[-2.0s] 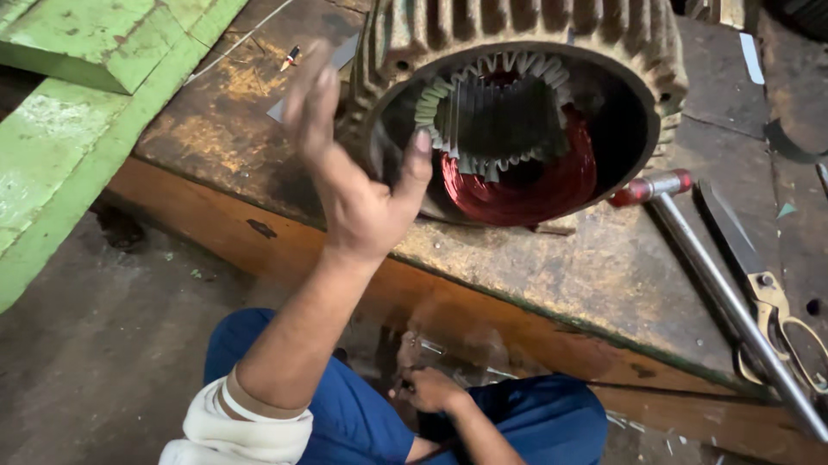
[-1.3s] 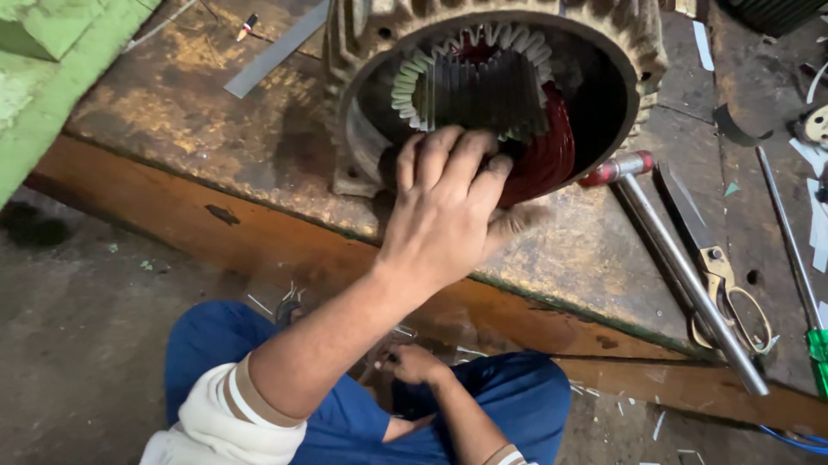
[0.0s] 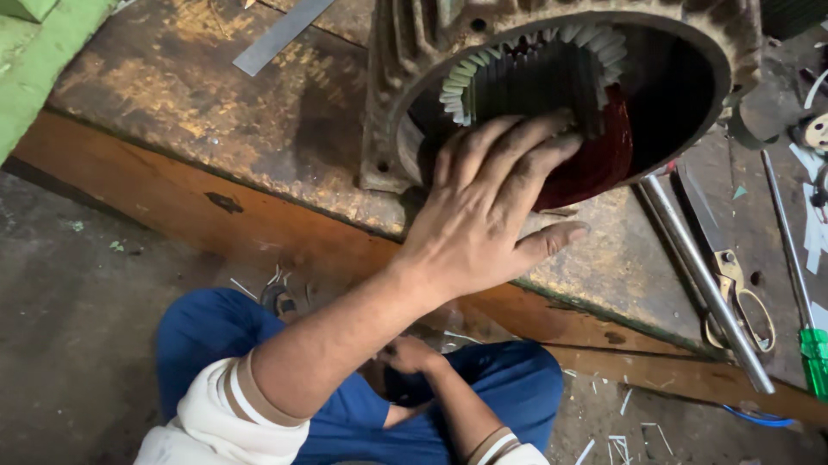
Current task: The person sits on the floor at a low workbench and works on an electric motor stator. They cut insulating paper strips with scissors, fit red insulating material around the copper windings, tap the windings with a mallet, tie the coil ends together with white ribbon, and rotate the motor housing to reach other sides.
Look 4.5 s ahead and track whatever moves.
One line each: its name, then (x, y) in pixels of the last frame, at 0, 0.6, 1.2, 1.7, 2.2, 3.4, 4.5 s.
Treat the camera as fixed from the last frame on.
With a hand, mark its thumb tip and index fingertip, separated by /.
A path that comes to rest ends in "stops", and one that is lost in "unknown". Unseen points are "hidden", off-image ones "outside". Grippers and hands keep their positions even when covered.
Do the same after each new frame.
left hand: (582, 232)/(571, 138) (568, 218)/(584, 146) (558, 220)/(563, 143) (554, 228)/(585, 142) (523, 236)/(524, 187) (494, 277)/(491, 225) (519, 213)/(479, 187)
right hand: (363, 356)/(360, 339) (365, 351)/(355, 329) (367, 352)/(357, 330) (366, 350)/(364, 331) (366, 351)/(366, 335) (373, 364)/(373, 344) (374, 364)/(381, 347)

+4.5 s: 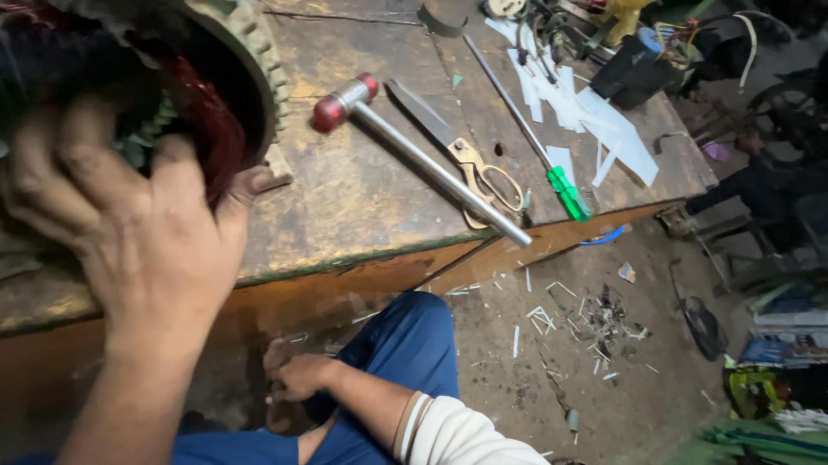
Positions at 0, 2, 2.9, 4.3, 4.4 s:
loose strip of white ribbon: hidden hidden (161, 337) (194, 396) (182, 408)
right hand: (254, 409)/(259, 386) (220, 402)/(220, 386) (482, 257)/(452, 235) (284, 429)/(281, 416) (283, 427)/(281, 417)

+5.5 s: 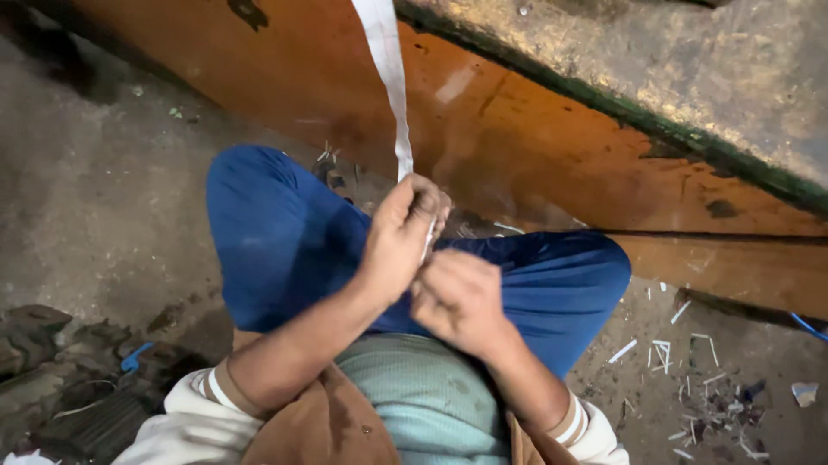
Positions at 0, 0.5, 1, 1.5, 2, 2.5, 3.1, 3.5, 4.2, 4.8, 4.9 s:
loose strip of white ribbon: (405, 161) (432, 288) (436, 319) (455, 220) (529, 199) (523, 147) (530, 147) (532, 147) (522, 146) (518, 141) (517, 141)
left hand: (438, 198)/(439, 208) (350, 196)/(373, 209) (260, 281)/(271, 274) (158, 178)/(161, 155) (550, 150)/(566, 106) outside outside outside outside outside outside
right hand: (425, 283)/(434, 282) (569, 389)/(542, 383) (726, 354)/(700, 379) (819, 310)/(785, 323) (650, 229)/(653, 217) (766, 70)/(808, 46) (695, 3)/outside outside outside outside outside

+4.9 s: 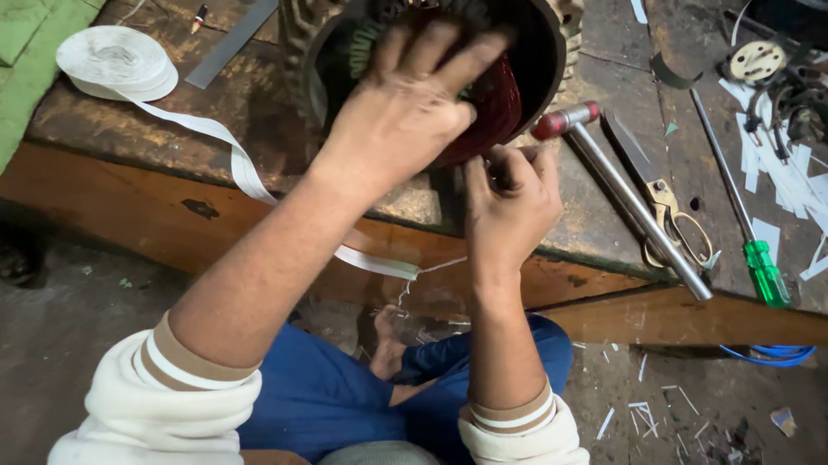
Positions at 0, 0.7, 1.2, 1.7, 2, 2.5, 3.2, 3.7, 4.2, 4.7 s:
loose strip of white ribbon: (406, 270) (400, 271) (443, 255) (429, 192) (438, 250) (497, 195) (459, 171) (450, 168) (452, 176) (464, 109)
left hand: (445, 121)/(433, 126) (463, 111)/(475, 97) (424, 178)/(423, 160) (426, 246)/(426, 222) (466, 177)/(451, 162) (499, 150)/(497, 145) (446, 125)/(465, 117) (449, 125)/(467, 120) (444, 123)/(456, 119) (438, 125)/(441, 124)
right hand: (475, 155)/(491, 154) (477, 157)/(495, 150) (489, 240)/(495, 218) (466, 234)/(459, 217) (454, 312)/(442, 322) (538, 219)/(552, 205) (477, 175)/(489, 168) (469, 162)/(484, 155) (470, 168)/(486, 156) (454, 189)/(466, 155)

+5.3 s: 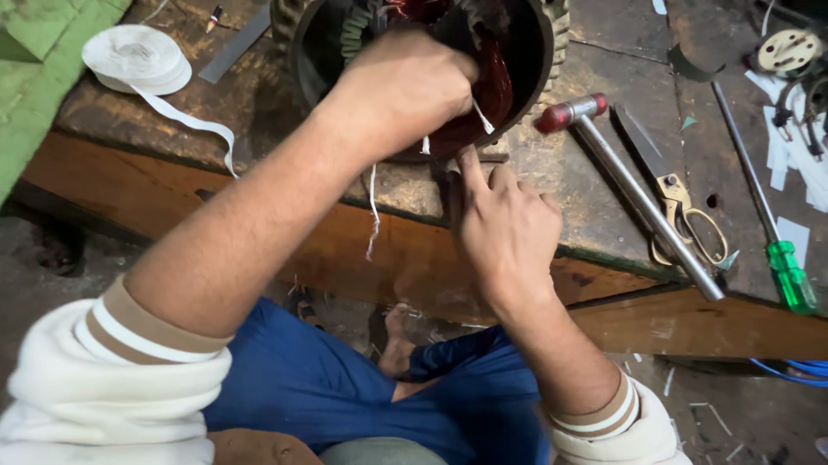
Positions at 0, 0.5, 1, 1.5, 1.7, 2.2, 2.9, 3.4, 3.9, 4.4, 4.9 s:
loose strip of white ribbon: (433, 139) (430, 139) (429, 138) (429, 139) (431, 144) (444, 154) (451, 139) (454, 133) (434, 164) (446, 148) (453, 145)
left hand: (450, 101)/(441, 103) (461, 97)/(448, 98) (459, 104)/(449, 102) (452, 99)/(440, 101) (444, 97)/(437, 99) (457, 195)/(456, 170) (438, 115)/(407, 132) (406, 108)/(385, 114) (418, 189)/(415, 166) (424, 161)/(425, 141) (439, 171)/(420, 148)
right hand: (470, 184)/(468, 143) (464, 184)/(472, 145) (464, 180)/(470, 143) (453, 184)/(470, 146) (462, 195)/(468, 152) (499, 168)/(482, 192) (461, 192)/(473, 184) (493, 189)/(504, 179) (455, 178)/(448, 147) (472, 182)/(448, 147) (493, 165)/(480, 135)

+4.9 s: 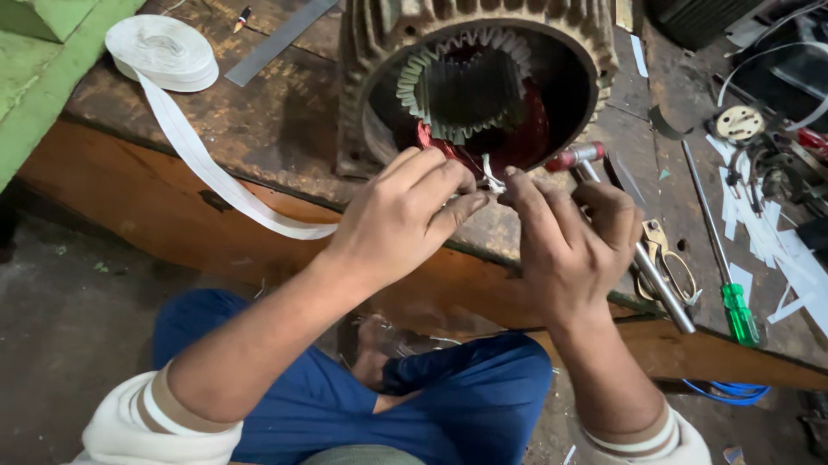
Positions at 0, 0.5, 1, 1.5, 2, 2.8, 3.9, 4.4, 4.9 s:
loose strip of white ribbon: (489, 183) (475, 178) (484, 186) (476, 197) (455, 191) (430, 196) (399, 258) (354, 258) (288, 315)
brass-handled scissors: (651, 235) (651, 235) (651, 235) (651, 235) (651, 240) (560, 364) (533, 343) (653, 243) (653, 241)
left hand: (478, 206)/(462, 184) (445, 196)/(435, 177) (488, 147)/(475, 137) (470, 216)/(479, 212) (429, 205)/(431, 193) (434, 200)/(424, 195) (397, 267)/(392, 257) (351, 263)/(355, 264) (240, 262)/(254, 257)
right hand: (519, 203)/(513, 176) (534, 212)/(538, 209) (488, 203)/(486, 196) (515, 282)/(531, 264) (664, 285)/(673, 270) (590, 399)/(533, 371) (512, 383)/(504, 368) (615, 279)/(632, 259) (424, 368)/(420, 376)

